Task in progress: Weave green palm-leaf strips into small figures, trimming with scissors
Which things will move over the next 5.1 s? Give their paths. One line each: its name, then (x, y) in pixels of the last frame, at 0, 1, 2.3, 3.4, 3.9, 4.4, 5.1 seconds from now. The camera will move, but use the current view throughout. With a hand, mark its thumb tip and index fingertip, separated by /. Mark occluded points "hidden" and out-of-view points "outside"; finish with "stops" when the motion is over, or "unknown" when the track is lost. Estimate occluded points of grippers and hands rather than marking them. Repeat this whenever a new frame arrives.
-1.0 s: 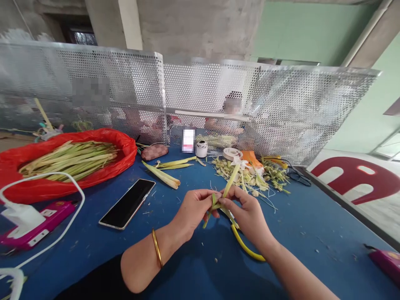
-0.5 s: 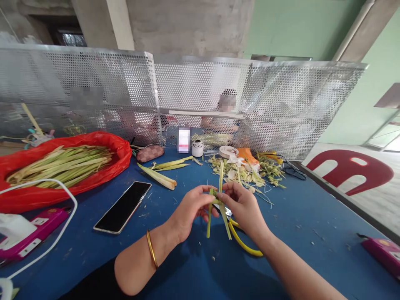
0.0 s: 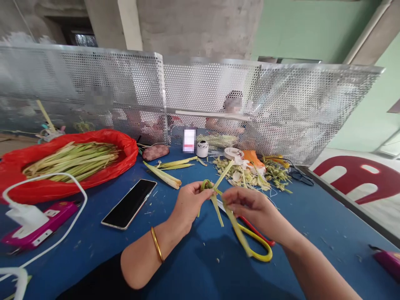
woven green palm-leaf figure: (209, 187) (213, 194) (222, 212) (230, 216) (212, 193) (212, 190) (206, 183)
left hand: (216, 191)/(216, 188) (221, 197)/(222, 196) (221, 217)/(221, 224) (241, 220)/(237, 234) (219, 190)/(219, 200) (221, 193)/(217, 195) (215, 185)/(211, 183)
right hand: (227, 203)/(224, 201) (229, 195)/(227, 200) (225, 199)/(223, 201) (236, 189)/(234, 193) (211, 207)/(216, 221) (224, 205)/(228, 219) (218, 211)/(216, 212)

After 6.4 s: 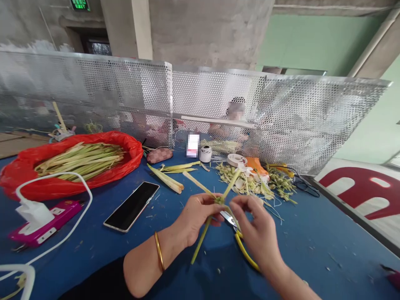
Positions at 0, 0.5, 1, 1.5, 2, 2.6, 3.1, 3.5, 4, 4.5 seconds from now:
woven green palm-leaf figure: (219, 202) (227, 216) (226, 218) (236, 232) (236, 231) (217, 198) (222, 200) (216, 196) (221, 202) (217, 203)
left hand: (227, 206)/(225, 197) (235, 215)/(234, 221) (232, 206)/(234, 222) (245, 231)/(231, 249) (245, 228)/(242, 246) (221, 192)/(224, 199) (229, 202)/(229, 209) (222, 195)/(224, 195) (227, 204)/(225, 202) (226, 205)/(224, 207)
right hand: (230, 207)/(232, 212) (232, 198)/(234, 209) (239, 193)/(244, 211) (230, 204)/(236, 215) (228, 204)/(232, 215) (237, 203)/(237, 211) (219, 213)/(221, 227) (215, 218)/(217, 234) (225, 205)/(224, 211) (225, 208)/(231, 224)

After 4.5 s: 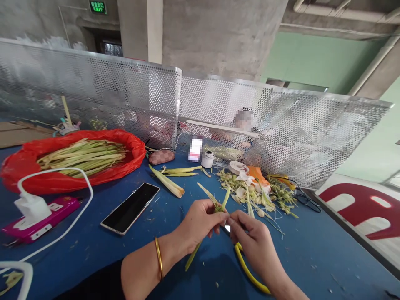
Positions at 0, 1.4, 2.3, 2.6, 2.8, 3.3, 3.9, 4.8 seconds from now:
woven green palm-leaf figure: (220, 210) (227, 219) (227, 223) (229, 221) (236, 232) (237, 236) (232, 238) (215, 205)
left hand: (230, 214)/(226, 216) (239, 227)/(233, 235) (236, 220)/(237, 232) (235, 223)/(239, 233) (236, 230)/(236, 244) (239, 237)/(236, 250) (240, 233)/(236, 247) (224, 207)/(226, 210)
right hand: (228, 216)/(233, 234) (232, 213)/(232, 219) (240, 202)/(236, 207) (250, 200)/(242, 213) (231, 211)/(230, 232) (227, 216)/(232, 227) (230, 212)/(226, 219) (221, 227)/(229, 244)

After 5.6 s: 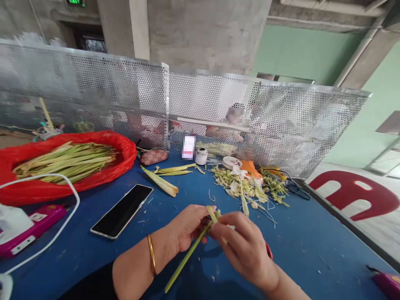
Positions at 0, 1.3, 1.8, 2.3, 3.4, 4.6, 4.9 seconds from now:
woven green palm-leaf figure: (213, 217) (206, 209) (212, 213) (214, 210) (218, 213) (214, 210) (213, 207)
left hand: (220, 208)/(221, 221) (209, 199)/(214, 207) (216, 200)/(219, 212) (214, 208)/(221, 212) (222, 225)/(220, 228) (220, 215)/(215, 214) (218, 213)/(214, 214)
right hand: (219, 232)/(210, 231) (204, 237)/(196, 236) (223, 209)/(221, 212) (220, 204)/(222, 214) (222, 209)/(223, 218) (228, 209)/(227, 218) (229, 206)/(234, 223)

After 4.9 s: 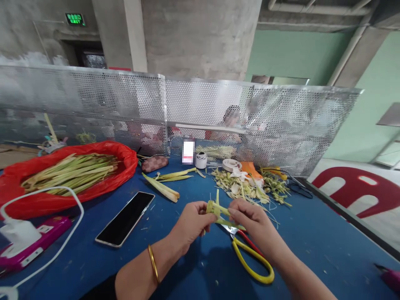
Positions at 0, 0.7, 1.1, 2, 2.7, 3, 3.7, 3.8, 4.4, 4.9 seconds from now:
woven green palm-leaf figure: (215, 210) (217, 213) (219, 227) (231, 236) (222, 222) (218, 222) (209, 206) (207, 203) (214, 204) (212, 203)
left hand: (220, 216)/(217, 216) (224, 219)/(220, 225) (223, 236)/(215, 242) (232, 237)/(226, 250) (224, 211)/(227, 225) (225, 212)/(228, 217) (210, 200)/(216, 201) (208, 197)/(213, 197) (222, 213)/(220, 197) (219, 209)/(217, 195)
right hand: (230, 208)/(236, 224) (225, 213)/(229, 226) (220, 223)/(219, 225) (230, 206)/(231, 211) (229, 221)/(230, 229) (230, 216)/(229, 224) (255, 201)/(252, 206) (230, 219)/(230, 229) (210, 224)/(210, 239) (223, 209)/(224, 216)

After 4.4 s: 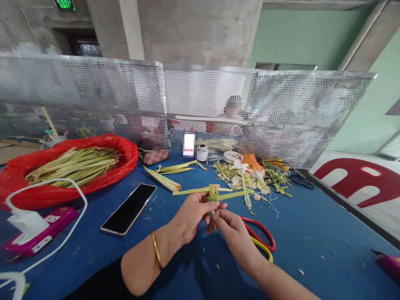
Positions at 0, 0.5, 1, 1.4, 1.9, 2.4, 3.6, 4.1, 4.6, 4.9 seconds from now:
woven green palm-leaf figure: (214, 195) (211, 194) (214, 200) (215, 212) (226, 221) (225, 225) (221, 213) (219, 210) (219, 215) (220, 210)
left hand: (221, 203)/(219, 189) (219, 199)/(217, 186) (225, 204)/(225, 198) (229, 222)/(229, 211) (237, 225)/(235, 233) (237, 225)/(233, 239) (228, 204)/(224, 212) (224, 202)/(220, 204) (226, 214)/(218, 212) (221, 205)/(223, 209)
right hand: (209, 214)/(209, 228) (222, 200)/(223, 206) (231, 194)/(233, 204) (238, 193)/(239, 184) (221, 208)/(226, 214) (220, 204)/(224, 211) (226, 198)/(224, 204) (224, 200)/(225, 208) (222, 201)/(224, 210) (225, 200)/(227, 207)

